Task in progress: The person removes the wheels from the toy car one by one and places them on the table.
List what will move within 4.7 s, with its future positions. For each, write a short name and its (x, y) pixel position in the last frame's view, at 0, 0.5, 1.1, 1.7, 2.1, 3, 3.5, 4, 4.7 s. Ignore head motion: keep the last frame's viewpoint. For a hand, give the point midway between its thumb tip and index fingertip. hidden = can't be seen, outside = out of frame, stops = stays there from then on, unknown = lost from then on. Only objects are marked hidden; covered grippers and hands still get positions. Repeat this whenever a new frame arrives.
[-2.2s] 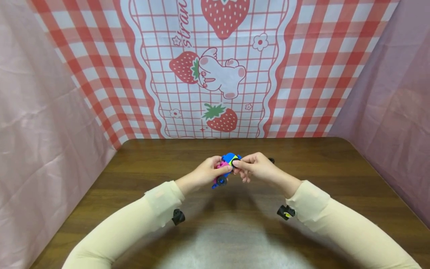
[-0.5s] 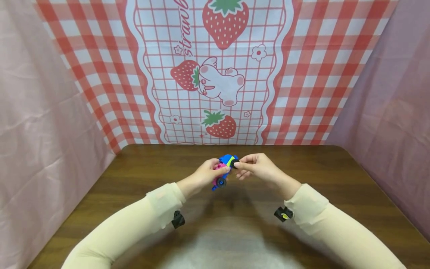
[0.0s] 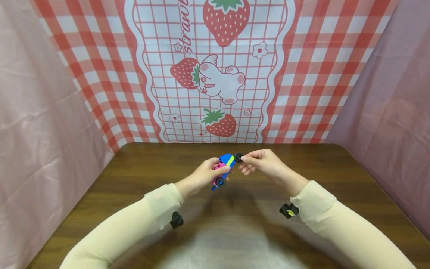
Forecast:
black toy wheel: (239, 158) (244, 154) (255, 153) (263, 151) (268, 153) (276, 164) stops
right hand: (244, 160) (250, 158) (261, 154) (268, 152) (274, 152) (281, 163) (281, 165) (281, 166) (283, 162)

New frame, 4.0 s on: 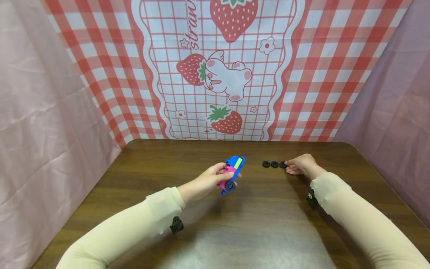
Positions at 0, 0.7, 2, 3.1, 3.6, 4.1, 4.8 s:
pink and blue toy block car: (230, 173) (229, 168) (232, 153) (233, 158) (232, 159) (232, 157) (234, 150)
black toy wheel: (230, 185) (230, 182) (232, 165) (232, 172) (231, 173) (231, 171) (234, 164)
left hand: (238, 171) (236, 167) (238, 151) (241, 161) (241, 164) (242, 162) (243, 152)
right hand: (287, 164) (290, 160) (250, 160) (236, 176) (235, 177) (235, 174) (237, 166)

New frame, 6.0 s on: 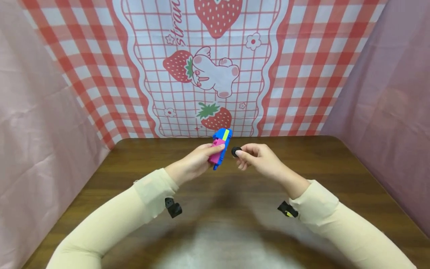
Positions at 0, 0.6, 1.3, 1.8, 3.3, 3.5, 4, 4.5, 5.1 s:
pink and blue toy block car: (219, 148) (221, 151) (221, 156) (219, 157) (224, 163) (223, 164) (221, 164) (222, 164) (222, 160)
black toy wheel: (236, 152) (252, 146) (270, 144) (277, 147) (281, 159) stops
left hand: (228, 147) (226, 148) (226, 155) (224, 154) (229, 163) (229, 163) (227, 164) (228, 163) (227, 157)
right hand: (240, 155) (256, 148) (274, 146) (282, 149) (284, 161) (285, 161) (285, 162) (287, 160) (271, 151)

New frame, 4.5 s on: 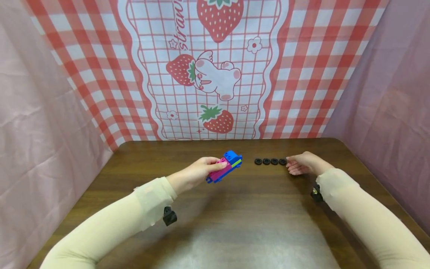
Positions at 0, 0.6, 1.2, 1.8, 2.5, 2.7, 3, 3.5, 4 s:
pink and blue toy block car: (224, 166) (224, 162) (226, 161) (223, 160) (223, 148) (222, 149) (221, 152) (218, 159) (216, 163)
left hand: (230, 164) (229, 159) (231, 158) (228, 156) (214, 147) (214, 148) (212, 152) (210, 159) (210, 162)
right hand: (289, 162) (273, 153) (243, 151) (238, 152) (240, 144) (239, 145) (235, 150) (232, 158) (232, 160)

